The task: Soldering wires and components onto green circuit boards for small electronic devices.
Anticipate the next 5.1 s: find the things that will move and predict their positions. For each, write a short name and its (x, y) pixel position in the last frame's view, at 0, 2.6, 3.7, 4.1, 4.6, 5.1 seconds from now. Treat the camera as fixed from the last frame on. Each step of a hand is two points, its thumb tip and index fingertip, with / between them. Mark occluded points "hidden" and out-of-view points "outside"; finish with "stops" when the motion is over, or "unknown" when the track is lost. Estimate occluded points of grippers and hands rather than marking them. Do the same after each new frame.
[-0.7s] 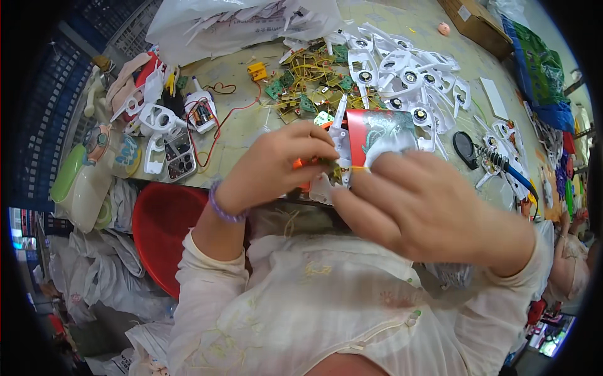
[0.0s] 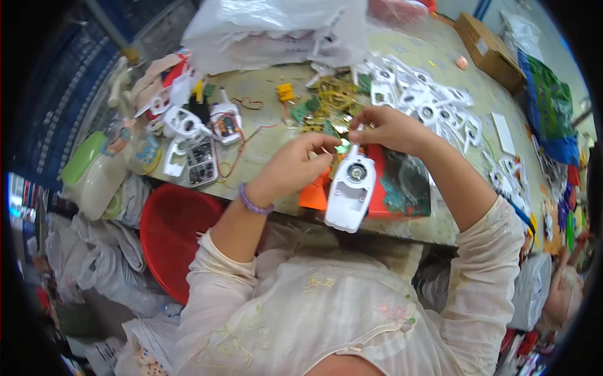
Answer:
assembled white toy walkie-talkie casing: (351, 188) (218, 226) hidden hidden hidden hidden
large white plastic bag of shells: (275, 33) (275, 33) (298, 11) outside outside outside
left hand: (331, 160)/(337, 146) (212, 218)/(209, 215) outside (340, 37)/(346, 27) (336, 49)/(337, 37) (350, 47)/(348, 36)
right hand: (351, 138)/(354, 130) (369, 301)/(365, 275) (415, 274)/(420, 271) (426, 235)/(430, 226) stops

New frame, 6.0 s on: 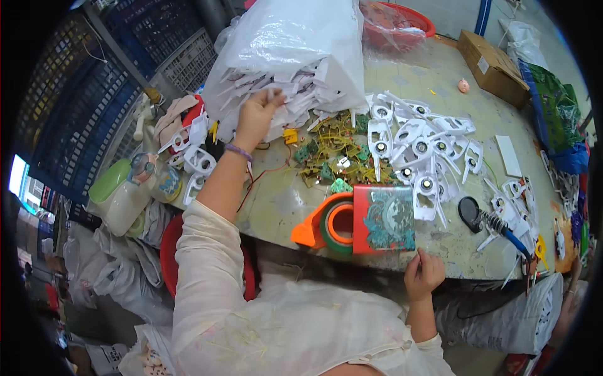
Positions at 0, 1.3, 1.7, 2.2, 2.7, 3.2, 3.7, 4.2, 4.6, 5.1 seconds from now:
white plastic back shell: hidden (343, 225) (343, 225) (343, 225) (343, 225) (344, 226) (343, 213) (345, 211) (346, 207) (348, 212)
green circuit board with yellow wires: hidden hidden (332, 171) (391, 212) (431, 188) (378, 224) stops
left hand: (284, 97)/(282, 91) (350, 164)/(351, 161) (343, 148)/(343, 147) (368, 238)/(361, 211) (350, 196)/(353, 189) (347, 225)/(348, 217) (335, 255)/(350, 252) (349, 254)/(353, 245) (351, 251)/(365, 230) (345, 251)/(352, 245)
right hand: (419, 255)/(420, 250) (417, 256)/(419, 250) (436, 257)/(435, 251) (396, 221)/(397, 196) (431, 203)/(441, 189) (385, 228)/(392, 209) (368, 275)/(364, 265) (361, 273)/(361, 260) (352, 273)/(351, 265) (359, 265)/(364, 252)

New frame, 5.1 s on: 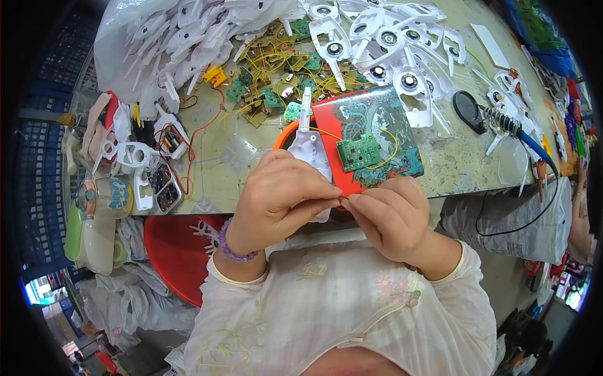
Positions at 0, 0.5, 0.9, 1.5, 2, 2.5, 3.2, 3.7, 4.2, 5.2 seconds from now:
green circuit board with yellow wires: (359, 153) (353, 161) (358, 165) (352, 157) (352, 162) stops
blue and black soldering iron: (526, 138) (526, 138) (526, 138) (526, 138) (526, 138) (526, 138) (556, 181) (457, 233) (451, 229) (446, 235)
left hand: (327, 202)/(333, 193) (331, 184)/(333, 174) (335, 182)/(342, 174) (338, 186)/(344, 175) (338, 186)/(342, 177) (332, 186)/(337, 182) (338, 188)/(341, 182) (331, 190)/(339, 182) unknown
right hand: (352, 214)/(354, 198) (360, 159)/(364, 136) (357, 161)/(351, 134) (365, 193)/(366, 179) (394, 180)/(399, 172) (529, 147)/(534, 145) (567, 201)/(570, 196) (492, 272)/(479, 246) (483, 267)/(470, 240) (474, 271)/(465, 246)

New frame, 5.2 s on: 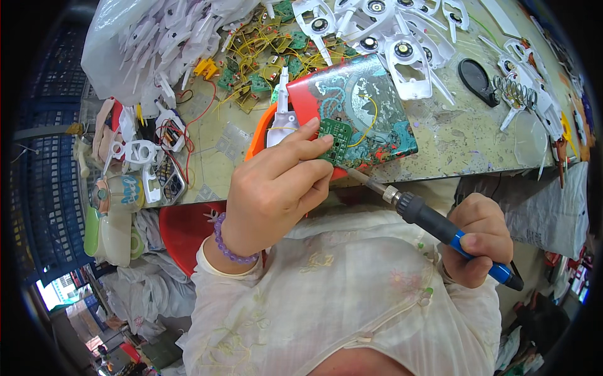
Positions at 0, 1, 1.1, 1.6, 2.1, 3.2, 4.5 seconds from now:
white plastic back shell: (284, 130) (292, 159) (292, 159) (289, 158) (295, 157) (290, 140) (280, 128)
blue and black soldering iron: (438, 226) (347, 122) (349, 118) (335, 118) (349, 120) (355, 120) (460, 205)
left hand: (321, 173)/(321, 165) (308, 170)/(309, 154) (269, 173)/(265, 163) (295, 170)/(286, 165) (316, 159)/(314, 144) (319, 179)/(321, 167) (322, 175)/(326, 166)
right hand: (475, 271)/(467, 239) (359, 164)/(342, 142) (360, 161)/(343, 140) (360, 149)/(347, 134) (358, 152)/(346, 138) (356, 159)/(338, 138) (506, 234)/(491, 208)

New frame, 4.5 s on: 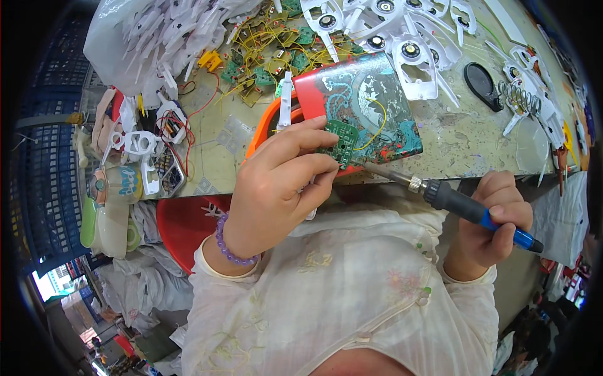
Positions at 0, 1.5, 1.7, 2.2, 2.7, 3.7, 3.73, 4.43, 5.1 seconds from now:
white plastic back shell: (285, 122) (284, 123) (289, 119) (287, 123) (287, 116) (281, 155) (282, 155) (290, 184) (291, 182)
green circuit board with yellow wires: (340, 143) (339, 140) (343, 140) (334, 141) (330, 141) (295, 177) (296, 177) hidden hidden
blue and black soldering iron: (464, 207) (448, 214) (470, 212) (581, 190) (544, 112) (548, 119) stops
left hand: (324, 171)/(329, 163) (325, 169)/(327, 164) (331, 167)/(331, 161) (322, 169)/(323, 162) (341, 154)/(316, 121) (296, 189)/(285, 170) (296, 190)/(287, 171) (287, 166)/(251, 118) (301, 154)/(296, 142)
right hand: (507, 238)/(493, 212) (480, 247)/(472, 222) (498, 247)/(490, 220) unknown

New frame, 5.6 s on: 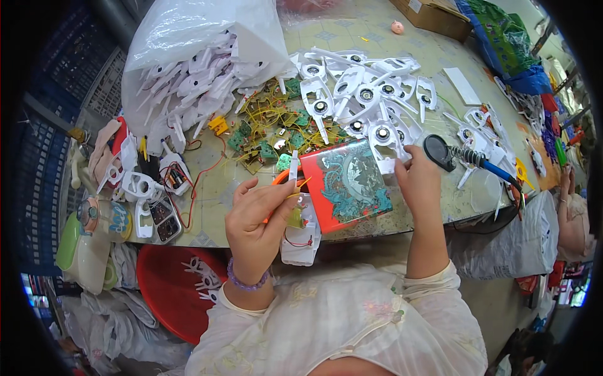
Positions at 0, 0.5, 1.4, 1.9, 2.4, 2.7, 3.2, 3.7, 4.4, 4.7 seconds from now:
white plastic back shell: (301, 228) (301, 226) (306, 228) (304, 229) (306, 232) (293, 171) stops
blue and black soldering iron: (488, 165) (488, 165) (488, 165) (488, 165) (488, 165) (488, 165) (503, 168) (453, 239) (433, 226) (434, 214)
white front shell with speaker: (384, 143) (372, 185) (344, 180) (339, 186) (343, 187) (340, 184) stops
left hand: (290, 201)/(290, 187) (287, 206)/(286, 194) (327, 219)/(331, 209) (334, 211)/(334, 208) (338, 211)/(337, 208) stops
right hand: (399, 159)/(406, 153) (387, 151)/(376, 144) (346, 215)/(349, 205) (354, 222)/(365, 172) (356, 223)/(365, 171) (461, 184)/(471, 185) (512, 164)/(511, 161) (494, 253)/(488, 241) (460, 236)/(463, 223) (467, 213)/(462, 208)

